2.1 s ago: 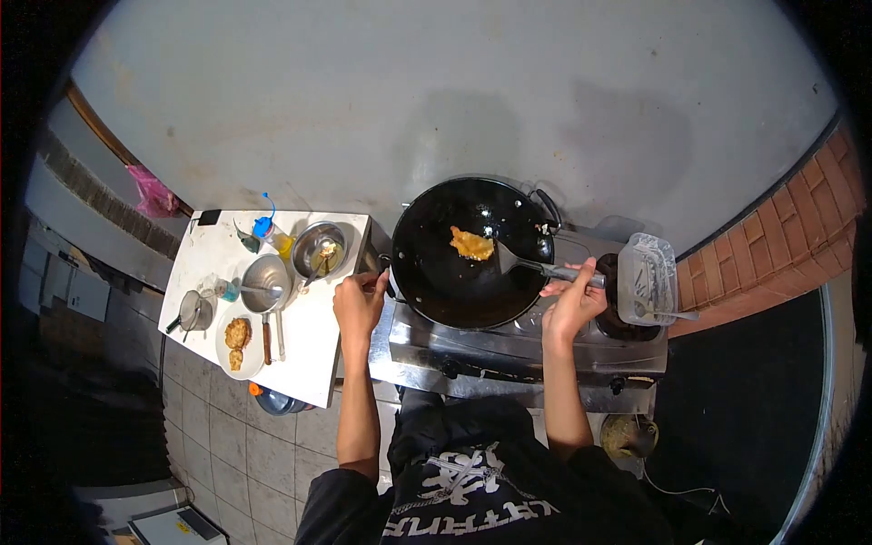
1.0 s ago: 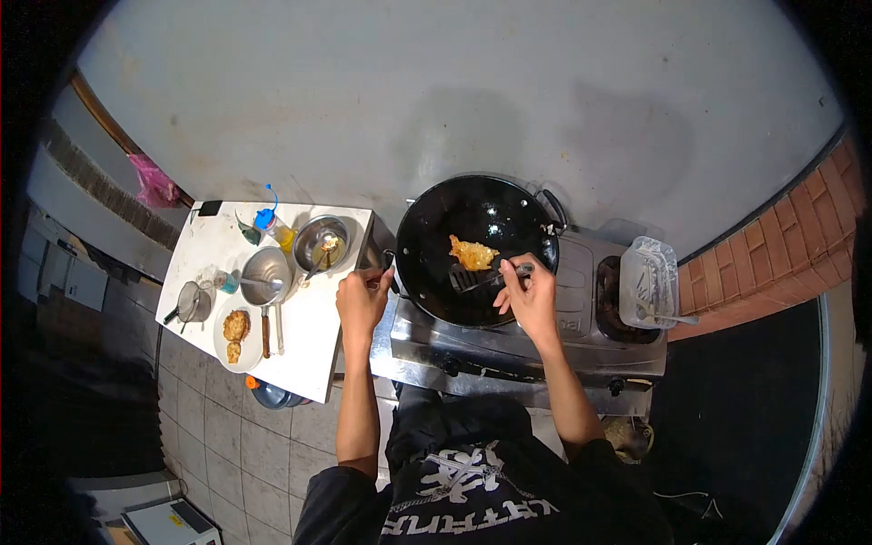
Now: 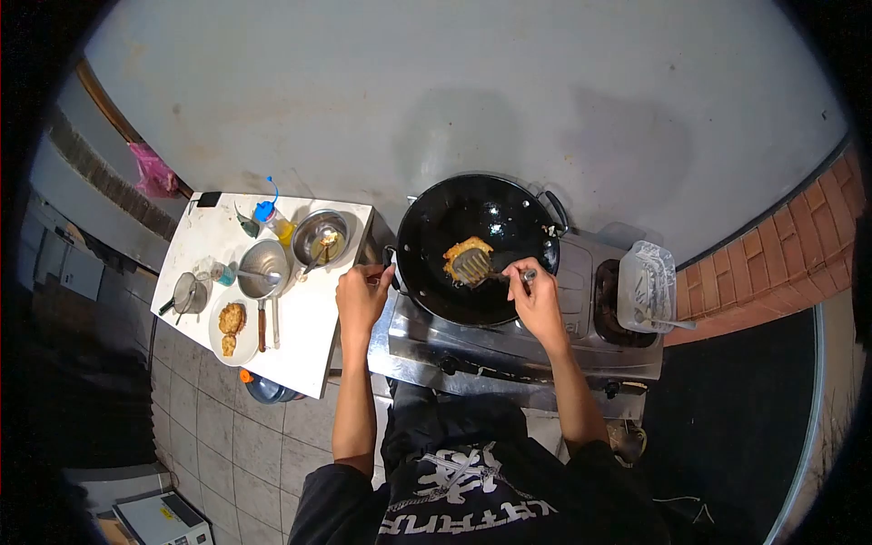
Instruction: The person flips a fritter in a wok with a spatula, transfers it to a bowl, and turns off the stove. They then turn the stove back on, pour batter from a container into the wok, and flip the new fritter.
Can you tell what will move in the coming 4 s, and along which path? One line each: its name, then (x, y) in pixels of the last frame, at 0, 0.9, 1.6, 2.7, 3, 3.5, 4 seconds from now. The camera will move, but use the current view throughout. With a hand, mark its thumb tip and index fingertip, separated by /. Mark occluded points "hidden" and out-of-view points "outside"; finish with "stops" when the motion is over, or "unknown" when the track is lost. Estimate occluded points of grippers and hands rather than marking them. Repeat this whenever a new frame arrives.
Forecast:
slotted metal spatula: (490, 274) (507, 267) (503, 276) (503, 273) (500, 271) (494, 269) (514, 237)
right hand: (511, 272)/(511, 276) (523, 255)/(527, 260) (519, 269)/(522, 272) (515, 272)/(518, 274) (507, 274)/(512, 276) (501, 277)/(506, 276) (521, 251)/(524, 243)

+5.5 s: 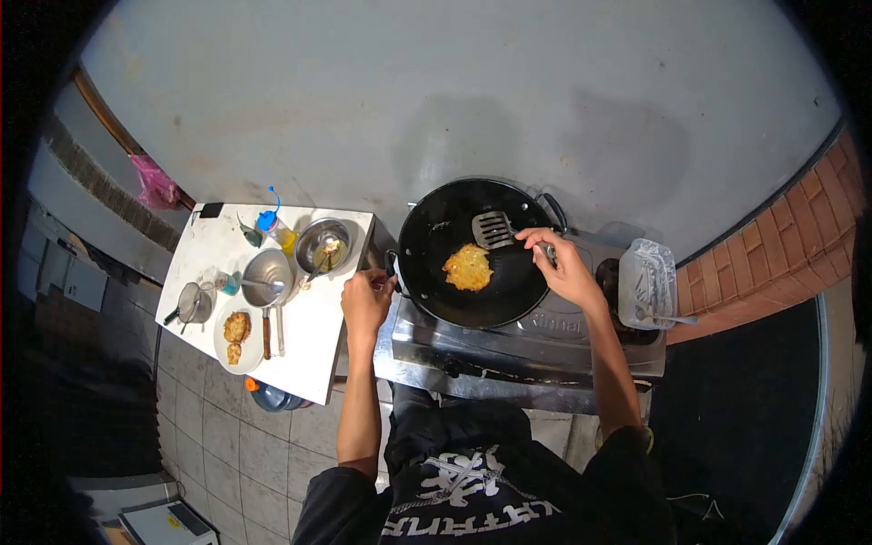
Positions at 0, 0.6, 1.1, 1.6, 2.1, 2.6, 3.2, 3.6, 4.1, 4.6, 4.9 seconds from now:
slotted metal spatula: (515, 237) (515, 245) (513, 242) (519, 246) (515, 254) (510, 259) (508, 255) stops
right hand: (535, 248)/(531, 245) (546, 231)/(540, 234) (548, 245)/(542, 245) (549, 254)/(544, 256) (536, 280)/(530, 276) (532, 288)/(528, 286) stops

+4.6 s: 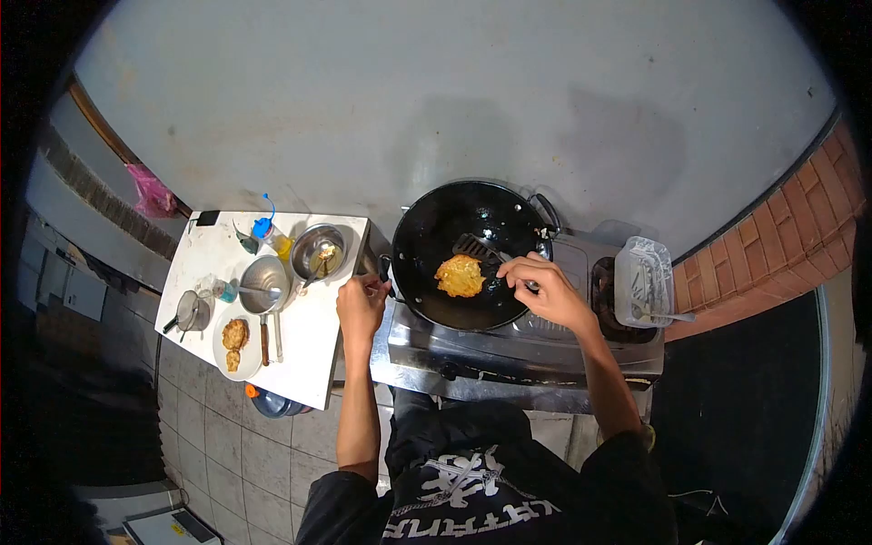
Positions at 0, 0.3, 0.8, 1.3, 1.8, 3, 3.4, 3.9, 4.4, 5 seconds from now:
slotted metal spatula: (496, 255) (496, 254) (495, 254) (498, 273) (488, 271) (482, 268) (474, 270) (475, 282) (480, 288) (474, 269)
golden fritter: (459, 277) (459, 277) (459, 277) (459, 277) (461, 263) (462, 256) (462, 266) stops
left hand: (388, 283)/(377, 282) (388, 283)/(378, 282) (388, 283)/(378, 283) (387, 283)/(376, 281) (388, 283)/(378, 282) (387, 284)/(376, 280) (390, 289)/(380, 284) (411, 352)/(394, 344) (434, 402)/(417, 395) (396, 339)/(379, 332)
right hand: (519, 285)/(519, 284) (519, 287)/(519, 284) (516, 287)/(519, 285) (523, 277)/(521, 276) (512, 273)/(508, 276) (493, 278)/(492, 278) (479, 277)/(484, 280) (476, 277)/(480, 287) (486, 281)/(495, 290) (481, 268)/(484, 275)

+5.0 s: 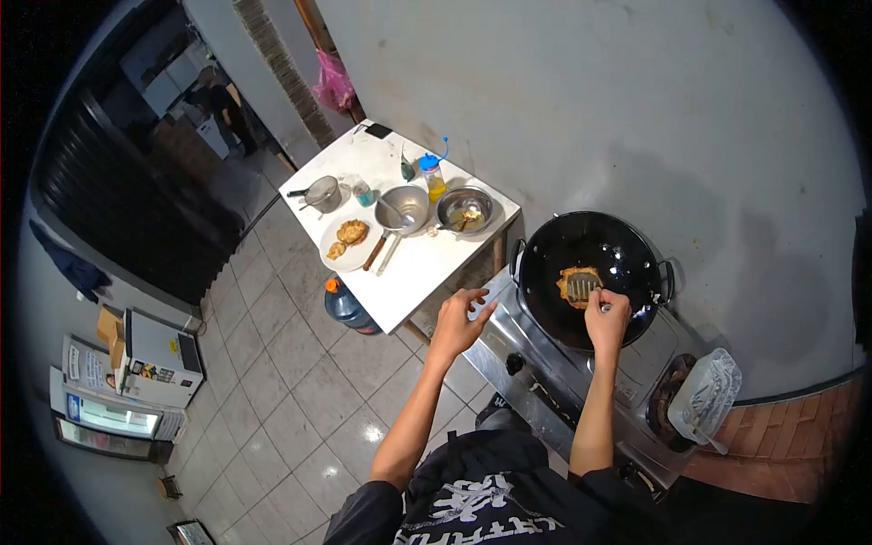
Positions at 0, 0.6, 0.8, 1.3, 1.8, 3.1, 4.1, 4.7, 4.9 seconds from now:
slotted metal spatula: (589, 290) (588, 311) (585, 305) (591, 302) (583, 294) (582, 292) (577, 286) (571, 279) (585, 280)
golden fritter: (578, 286) (578, 286) (578, 286) (578, 286) (578, 286) (578, 286) (575, 270) (583, 272) (579, 263)
left hand: (497, 306)/(485, 293) (513, 265)/(504, 261) (515, 264)/(507, 260) (519, 261)/(509, 257) (521, 266)/(510, 260) (516, 267)/(506, 264) (516, 266)/(503, 262) (515, 271)/(508, 268) (515, 270)/(508, 267)
right hand: (595, 292)/(593, 300) (595, 316)/(592, 322) (591, 314)/(586, 326) (606, 309)/(592, 319) (585, 299)/(581, 307) (577, 296)/(576, 304) (576, 291)/(573, 299) (582, 285)/(572, 294) (583, 282)/(581, 292)

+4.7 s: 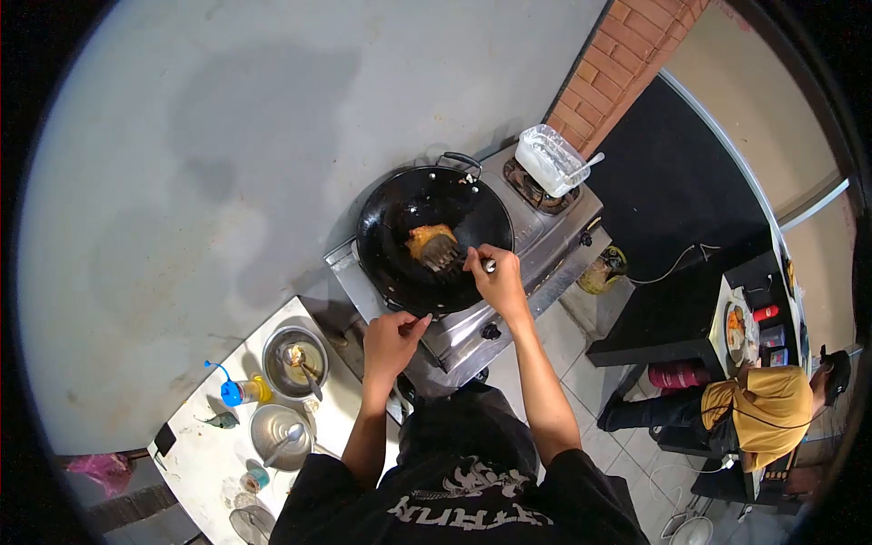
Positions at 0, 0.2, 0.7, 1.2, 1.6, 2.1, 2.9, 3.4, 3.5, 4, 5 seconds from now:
slotted metal spatula: (456, 259) (477, 244) (469, 256) (456, 253) (451, 256) (448, 206) (472, 252) (458, 249) (459, 249) (461, 256) (471, 212)
golden fritter: (431, 244) (428, 246) (434, 247) (426, 233) (424, 233) (439, 229) (432, 248) (421, 222) (422, 220) (424, 238) (429, 240)
right hand: (471, 249)/(472, 262) (482, 246)/(487, 251) (459, 232)/(475, 235) (463, 241)/(469, 248) (469, 242)/(468, 252) (451, 198)/(460, 198) (472, 230)/(483, 237) (468, 229)/(474, 239) (472, 231)/(477, 240) (474, 236)/(478, 242) (474, 184)/(482, 194)

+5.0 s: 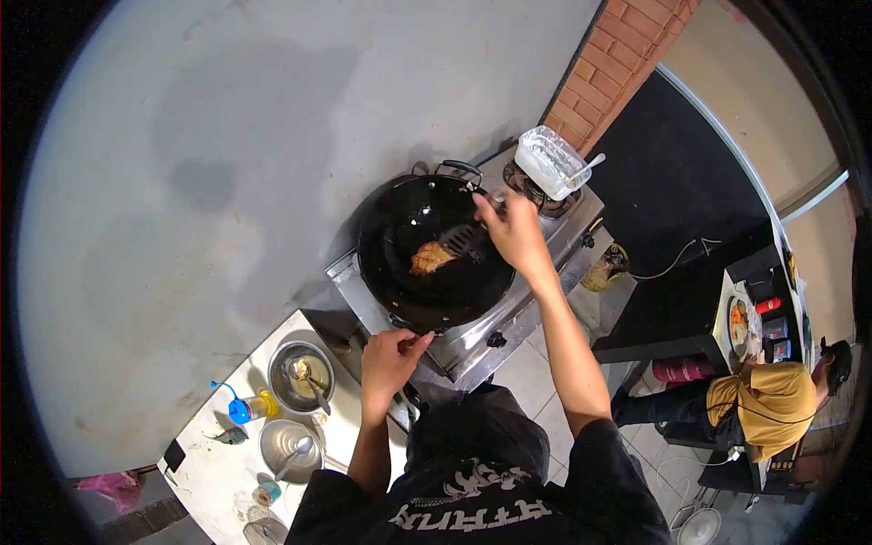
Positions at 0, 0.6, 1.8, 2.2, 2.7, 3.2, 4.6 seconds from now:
slotted metal spatula: (474, 226) (446, 229) (457, 252) (460, 245) (485, 240) (483, 254) (474, 250)
golden fritter: (432, 256) (416, 246) (415, 238) (413, 242) (434, 266) stops
left hand: (431, 336)/(416, 342) (440, 341)/(426, 345) (428, 340)/(415, 345) (434, 342)/(421, 345) (439, 352)/(424, 356) (526, 358)/(509, 376) (435, 353)/(433, 367)
right hand: (476, 198)/(484, 207) (451, 206)/(461, 212) (483, 231)/(481, 242) (480, 222)/(484, 233) (493, 228)/(501, 232) (488, 250)/(496, 246) (474, 222)/(476, 227)

